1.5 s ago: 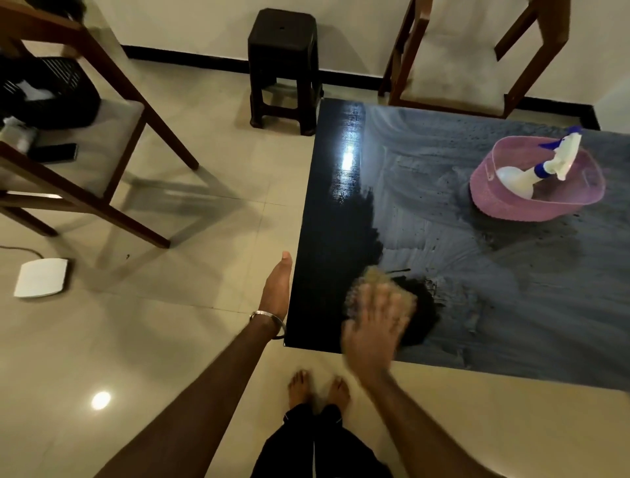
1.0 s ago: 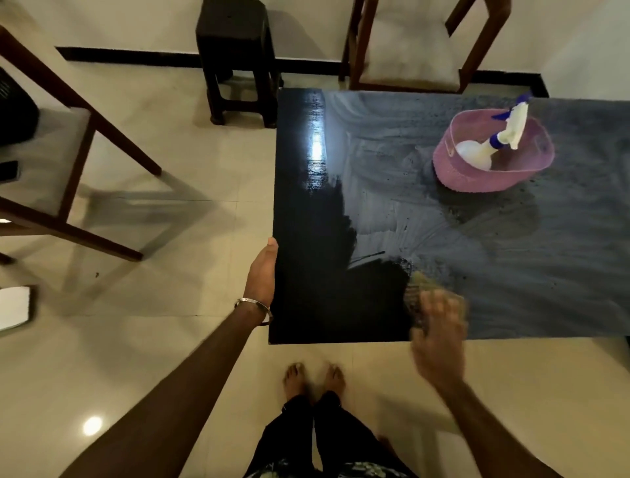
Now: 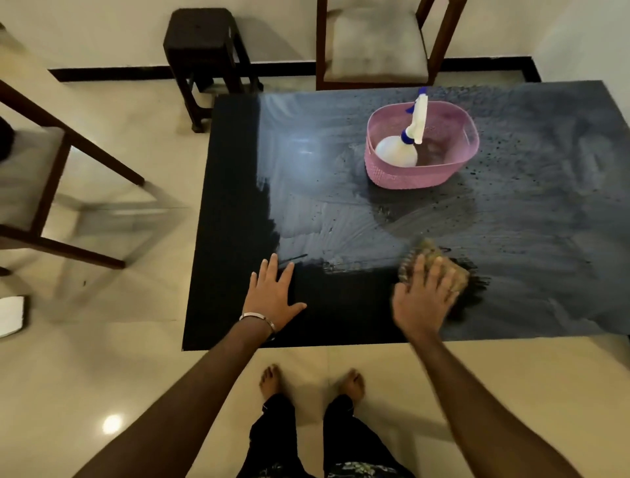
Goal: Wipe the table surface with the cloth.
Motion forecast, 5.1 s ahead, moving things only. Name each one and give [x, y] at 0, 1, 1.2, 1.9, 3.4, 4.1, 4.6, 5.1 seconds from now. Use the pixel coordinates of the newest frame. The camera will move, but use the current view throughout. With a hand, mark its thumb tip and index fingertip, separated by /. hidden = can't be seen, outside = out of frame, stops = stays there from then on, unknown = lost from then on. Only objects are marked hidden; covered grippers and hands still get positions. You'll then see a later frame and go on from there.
checkered cloth: [433, 275] [263, 285] [316, 273] [390, 312] [413, 255] [514, 254] outside outside
left hand: [304, 301]/[290, 258] [261, 271]/[253, 244] [274, 265]/[264, 238] [363, 281]/[354, 250] [403, 270]/[398, 237] [482, 259]/[472, 228] [571, 272]/[563, 239] [573, 271]/[564, 239]
right hand: [398, 285]/[419, 261] [238, 326]/[237, 290] [308, 302]/[305, 264] [385, 350]/[378, 311] [401, 288]/[392, 258] [504, 280]/[498, 246] outside outside

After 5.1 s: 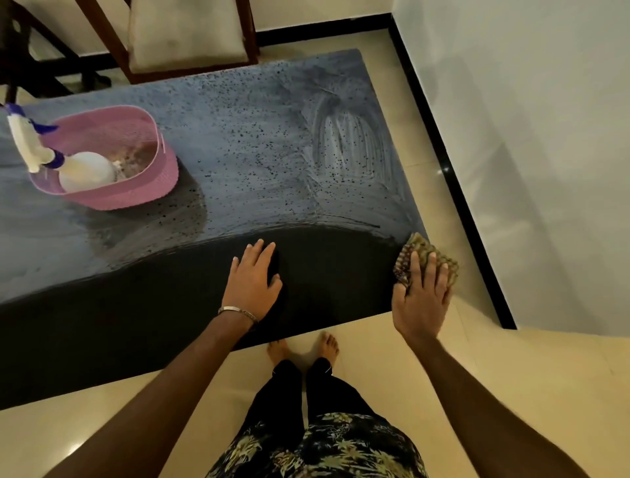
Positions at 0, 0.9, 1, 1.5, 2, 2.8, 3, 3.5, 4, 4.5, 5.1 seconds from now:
checkered cloth: [425, 265] [282, 225] [255, 262] [412, 272] [390, 162] [363, 97] [367, 135] [358, 75] [363, 130] [348, 49] [336, 160]
left hand: [276, 272]/[269, 239] [264, 212]/[254, 181] [260, 201]/[249, 171] [275, 211]/[270, 179] [287, 204]/[280, 173] [310, 139]/[300, 111] [309, 117]/[298, 90] [299, 122]/[289, 95] stops
right hand: [401, 283]/[420, 257] [264, 259]/[263, 230] [254, 296]/[239, 267] [390, 298]/[404, 269] [375, 182]/[386, 158] [347, 117]/[351, 96] [354, 161]/[355, 134] [344, 91]/[351, 70] [351, 155]/[352, 129] [337, 56]/[344, 45] [323, 192]/[320, 159]

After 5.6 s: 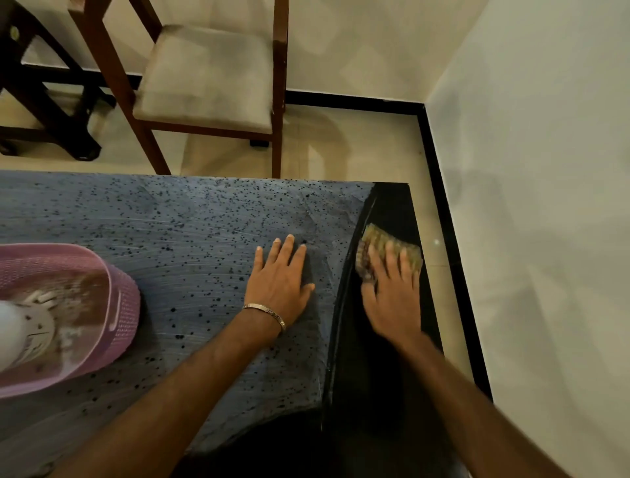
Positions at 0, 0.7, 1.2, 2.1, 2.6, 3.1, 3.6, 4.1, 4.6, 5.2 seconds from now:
checkered cloth: [389, 256] [391, 193] [273, 215] [292, 416] [289, 227] [252, 328] [253, 192] [256, 194] [237, 259] [222, 446]
left hand: [314, 277]/[302, 237] [267, 282]/[248, 239] [265, 281]/[249, 241] [264, 286]/[249, 245] [217, 305]/[210, 249] [188, 288]/[203, 238] [187, 288]/[202, 239] [189, 282]/[202, 239] [191, 296]/[192, 253] [159, 454]/[164, 392]
right hand: [368, 277]/[376, 242] [372, 207]/[381, 180] [259, 245]/[253, 213] outside/[272, 427] [262, 254]/[271, 220] [226, 365]/[227, 315] [235, 214]/[240, 182] [232, 208]/[241, 179] [216, 293]/[216, 253] outside/[192, 433]

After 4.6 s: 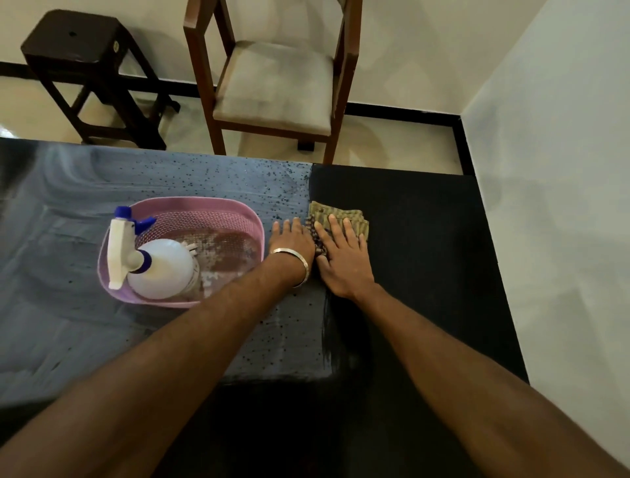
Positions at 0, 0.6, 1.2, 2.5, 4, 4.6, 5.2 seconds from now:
checkered cloth: [338, 227] [339, 368] [227, 362] [133, 356] outside outside [41, 179]
left hand: [303, 253]/[302, 220] [295, 367]/[293, 322] [174, 377]/[178, 330] outside/[7, 295] outside outside outside
right hand: [319, 254]/[319, 221] [314, 403]/[315, 356] [187, 396]/[207, 347] [90, 395]/[121, 341] outside outside [16, 202]/[32, 174]

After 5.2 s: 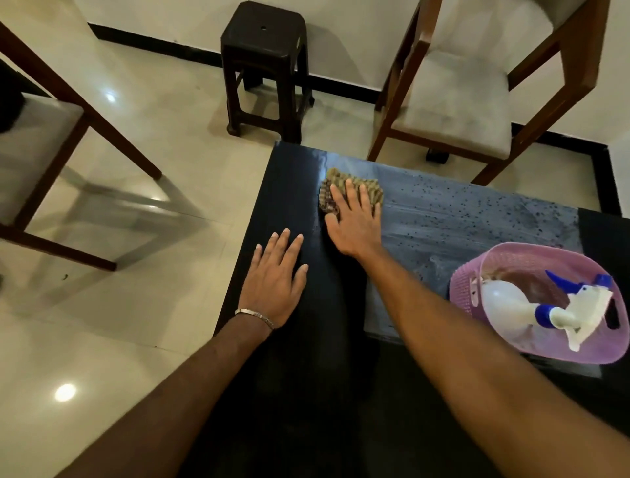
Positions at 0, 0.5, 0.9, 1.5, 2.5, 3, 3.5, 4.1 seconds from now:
checkered cloth: [350, 194] [342, 316] [343, 167] [352, 201] [419, 347] outside [454, 415] [564, 407]
left hand: [303, 263]/[298, 234] [304, 217]/[300, 192] [298, 215]/[293, 189] [307, 217]/[301, 190] [353, 274]/[348, 241] [437, 334]/[426, 296] [507, 399]/[485, 356] [521, 400]/[498, 358]
right hand: [330, 213]/[337, 186] [321, 354]/[319, 305] [325, 183]/[330, 156] [331, 219]/[339, 190] [408, 399]/[409, 344] outside outside/[468, 434] [572, 454]/[579, 406]

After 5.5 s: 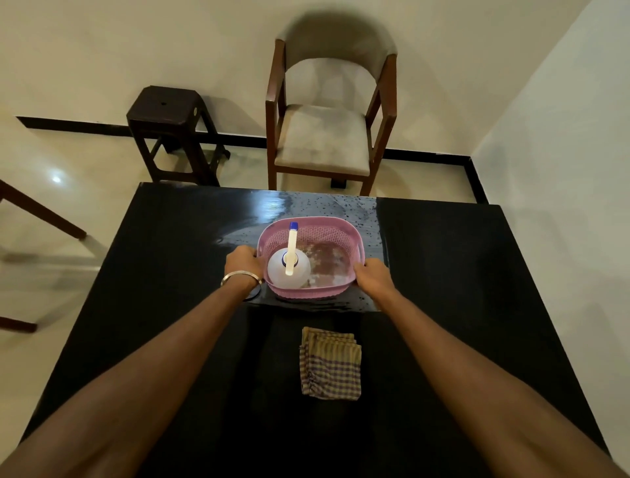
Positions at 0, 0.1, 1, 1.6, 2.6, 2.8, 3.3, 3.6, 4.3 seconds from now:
checkered cloth: [331, 364] [331, 364] [331, 364] [331, 364] [331, 364] [331, 364] [328, 352] [314, 318] [283, 230]
pink basket with spray bottle: [310, 257] [303, 254] [142, 297] [100, 330] stops
left hand: [261, 259]/[263, 270] [255, 256]/[256, 269] [73, 332]/[83, 340] [33, 370]/[39, 385] [149, 402]/[150, 393] [207, 389]/[193, 368] [274, 338]/[255, 308] [251, 297]/[238, 275] [217, 259]/[208, 242]
right hand: [350, 265]/[347, 278] [345, 263]/[342, 273] [196, 281]/[206, 290] [156, 301]/[163, 311] [236, 329]/[249, 333] [278, 345]/[290, 331] [311, 392]/[310, 352] [288, 342]/[290, 309] [255, 243]/[259, 222]

